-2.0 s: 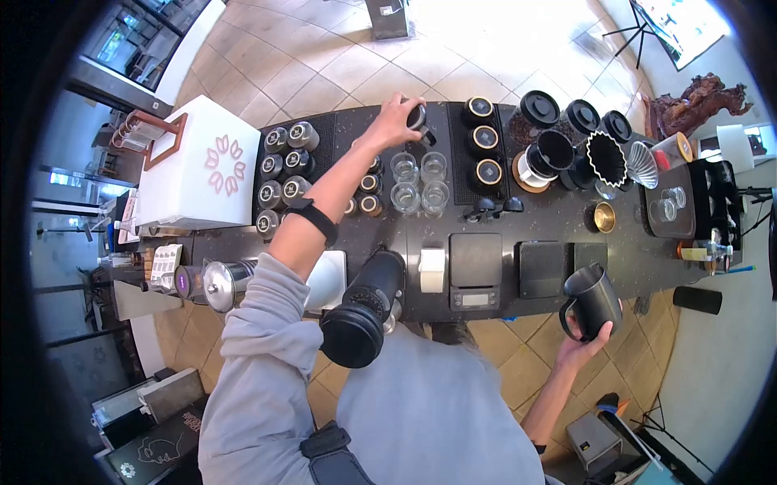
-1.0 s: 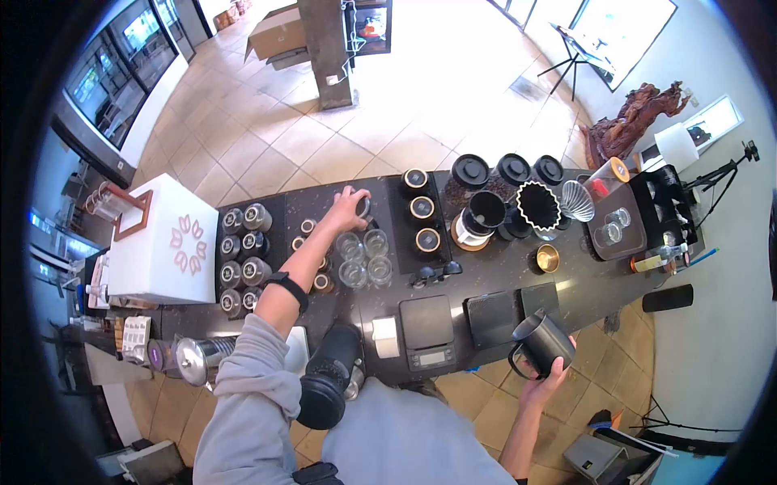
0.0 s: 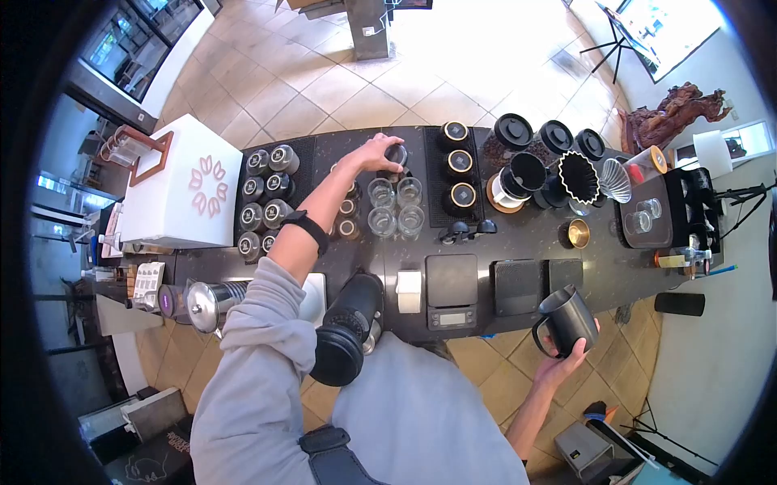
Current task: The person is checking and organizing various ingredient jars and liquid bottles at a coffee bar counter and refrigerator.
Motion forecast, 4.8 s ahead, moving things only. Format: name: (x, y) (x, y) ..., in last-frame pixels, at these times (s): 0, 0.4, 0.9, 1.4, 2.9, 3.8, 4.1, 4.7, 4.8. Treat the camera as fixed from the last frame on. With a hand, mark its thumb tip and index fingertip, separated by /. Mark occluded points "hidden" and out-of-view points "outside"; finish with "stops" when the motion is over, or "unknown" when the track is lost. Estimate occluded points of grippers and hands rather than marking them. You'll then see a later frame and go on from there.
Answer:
large black pitcher: (568, 321) (574, 303) (548, 146) (390, 101) (384, 127) (387, 126) (395, 129) stops
left hand: (399, 172)/(403, 141) (398, 171)/(403, 144) (368, 114)/(365, 99) (168, 234)/(189, 224) (200, 377)/(207, 370) (200, 374)/(210, 366) (194, 377)/(201, 366) (188, 386)/(194, 367) (195, 393)/(201, 374)
right hand: (585, 340)/(592, 320) (587, 330)/(604, 305) (534, 166)/(583, 111) (393, 114)/(375, 79) (385, 142)/(370, 116) (383, 143)/(375, 114) (371, 113)/(358, 81) (656, 263)/(655, 226) (612, 283)/(601, 275)

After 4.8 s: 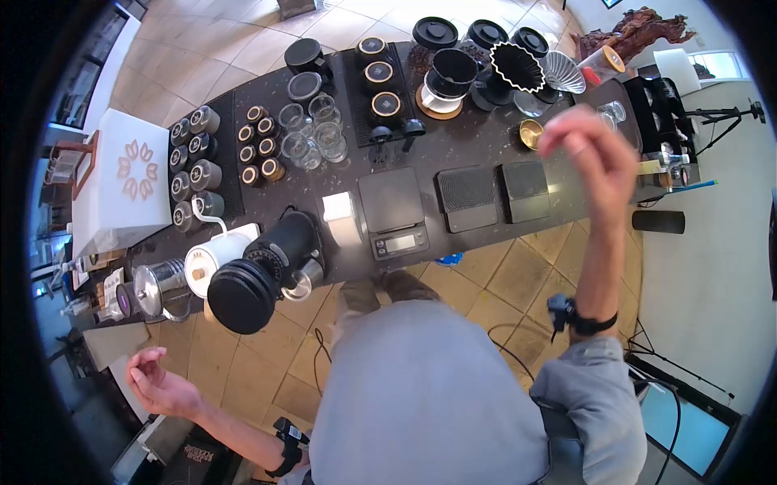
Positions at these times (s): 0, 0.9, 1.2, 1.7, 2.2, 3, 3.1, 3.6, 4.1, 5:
small gold bowl: (529, 133) (529, 133) (529, 133) (527, 133) (480, 139) (452, 140) (456, 140) (459, 140) (459, 140) hidden
left hand: (133, 375)/(135, 352) (348, 376)/(351, 380) (403, 317)/(406, 305) (479, 244)/(475, 223) (468, 241)/(462, 225) (462, 249)/(461, 240) (462, 247)/(460, 238) (470, 237)/(474, 235) (578, 258)/(580, 257) (572, 299)/(568, 300)
right hand: (571, 137)/(551, 129) (476, 294)/(473, 289) (528, 198)/(535, 185) (519, 139)/(541, 117) (478, 154)/(487, 120) (450, 152)/(459, 119) (464, 151)/(474, 122) (571, 256)/(578, 242) (537, 355)/(535, 352) (491, 402)/(487, 400)

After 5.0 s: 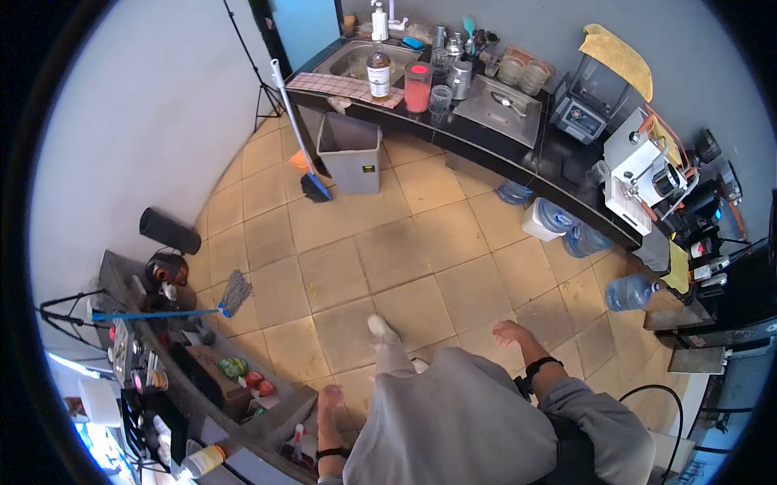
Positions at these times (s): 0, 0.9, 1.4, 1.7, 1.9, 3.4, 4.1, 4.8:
red velvet powder jar: (418, 89) (418, 89) (417, 96) (418, 104) (415, 106) (508, 184) (455, 407) outside
brown syrup bottle with white label: (379, 73) (379, 73) (379, 73) (377, 73) (377, 75) (398, 84) (524, 243) (592, 405)
left hand: (337, 387)/(342, 387) (347, 129)/(349, 128) (380, 55)/(366, 42) (387, 48)/(383, 47) (387, 47)/(382, 51) (415, 53)/(400, 55) (563, 246)/(545, 229) (616, 428)/(612, 419)
right hand: (491, 335)/(491, 334) (432, 100)/(443, 76) (409, 84)/(436, 62) (407, 87)/(435, 70) (405, 87)/(432, 73) (489, 142)/(533, 170) (468, 382)/(474, 439) outside

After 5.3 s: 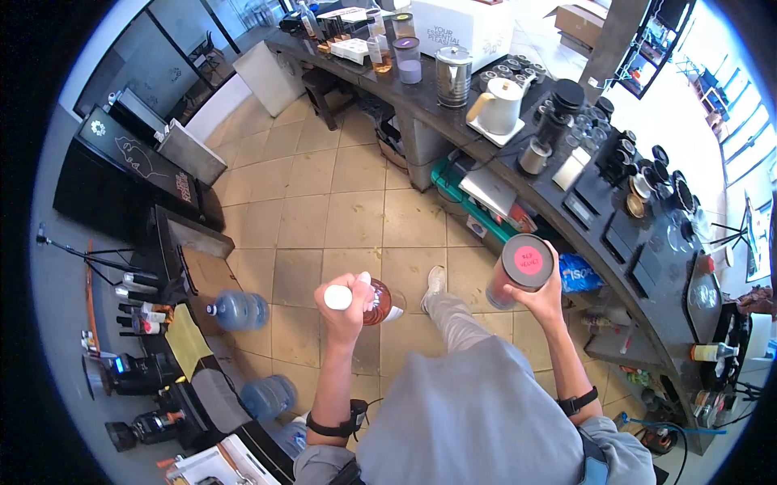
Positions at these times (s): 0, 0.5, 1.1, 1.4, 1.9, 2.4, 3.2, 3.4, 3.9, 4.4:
red velvet powder jar: (521, 270) (417, 112) (406, 70) (410, 73) (412, 71) (417, 67) (431, 55) stops
brown syrup bottle with white label: (371, 301) (317, 137) (355, 58) (369, 54) (384, 56) (389, 56) (397, 52) stops
purple taro powder jar: (408, 61) (408, 61) (408, 61) (408, 61) (408, 61) (408, 61) (417, 43) stops
left hand: (363, 275)/(356, 304) (313, 101)/(306, 119) (357, 35)/(349, 44) (371, 33)/(363, 38) (389, 34)/(381, 40) (395, 33)/(386, 38) (402, 27)/(395, 33) (402, 25)/(397, 31) (399, 23)/(397, 22) (419, 55)/(428, 52)
right hand: (504, 289)/(541, 242) (406, 123)/(431, 90) (389, 71)/(420, 59) (391, 71)/(425, 65) (395, 69)/(427, 63) (400, 64)/(432, 58) (414, 53)/(444, 49) (420, 50)/(449, 49) (422, 42)/(423, 46) (459, 75)/(450, 86)

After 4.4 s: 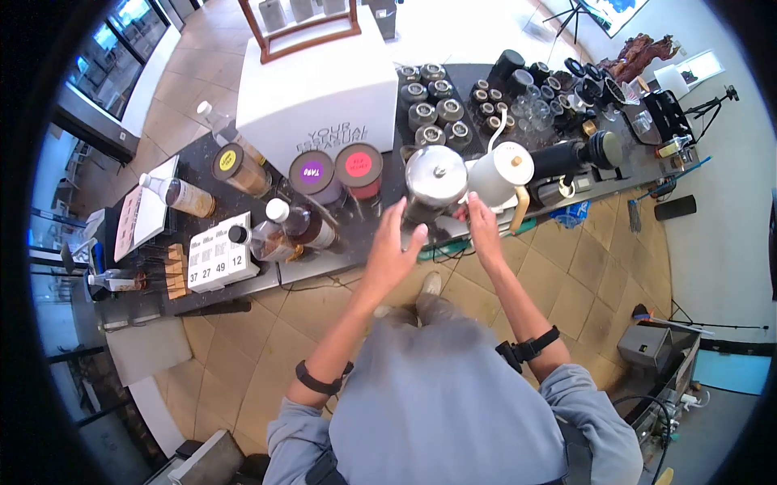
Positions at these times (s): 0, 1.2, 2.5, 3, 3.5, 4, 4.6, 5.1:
steel French press: (433, 186) (494, 298) (672, 234) (672, 161) (649, 129) (639, 127) stops
left hand: (422, 228)/(405, 202) (485, 316)/(472, 275) (672, 231)/(663, 211) (675, 162)/(662, 145) (658, 130)/(642, 117) (646, 124)/(632, 115) (648, 125)/(632, 112) (651, 139)/(648, 140)
right hand: (472, 196)/(460, 213) (527, 312)/(528, 338) (686, 248)/(679, 264) (686, 166)/(684, 177) (660, 131)/(661, 144) (651, 128)/(653, 140) (650, 128)/(648, 137) (659, 148)/(657, 147)

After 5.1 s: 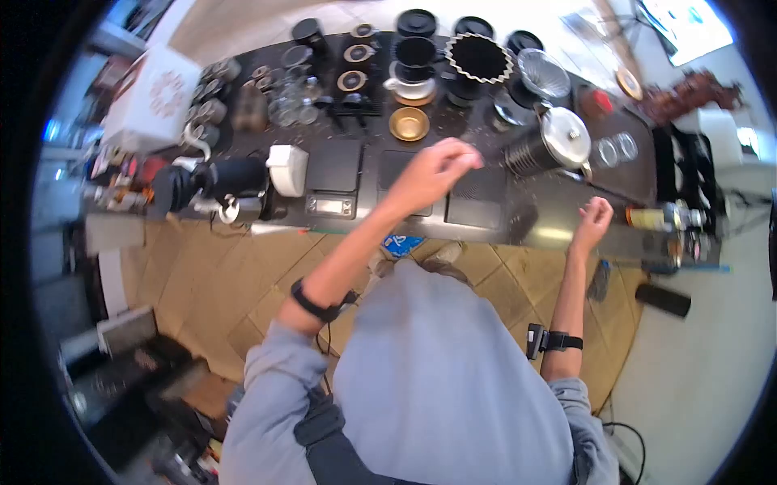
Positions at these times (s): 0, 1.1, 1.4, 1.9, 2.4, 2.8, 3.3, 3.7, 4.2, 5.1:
syrup bottle with yellow label: (660, 217) (660, 217) (660, 217) (660, 217) (660, 217) (660, 217) (662, 216) (660, 215) (659, 218) (483, 418)
frappe base powder jar: (685, 247) (685, 247) (685, 247) (685, 247) (685, 247) (685, 247) (686, 248) (681, 245) (677, 262) (571, 303)
left hand: (473, 161)/(476, 164) (500, 346)/(492, 348) (471, 328)/(467, 327) (469, 304)/(464, 305) (564, 289)/(560, 291) (681, 245)/(688, 220) (684, 216)/(682, 216) (682, 212)/(681, 213) (682, 213)/(680, 217) (499, 433)/(501, 435)
right hand: (595, 201)/(595, 199) (456, 389)/(454, 388) (438, 402)/(435, 403) (514, 381)/(511, 381) (575, 356)/(573, 357) (614, 310)/(615, 309) (685, 250)/(697, 254) (682, 246)/(689, 249) (679, 267)/(685, 263) (570, 338)/(581, 306)

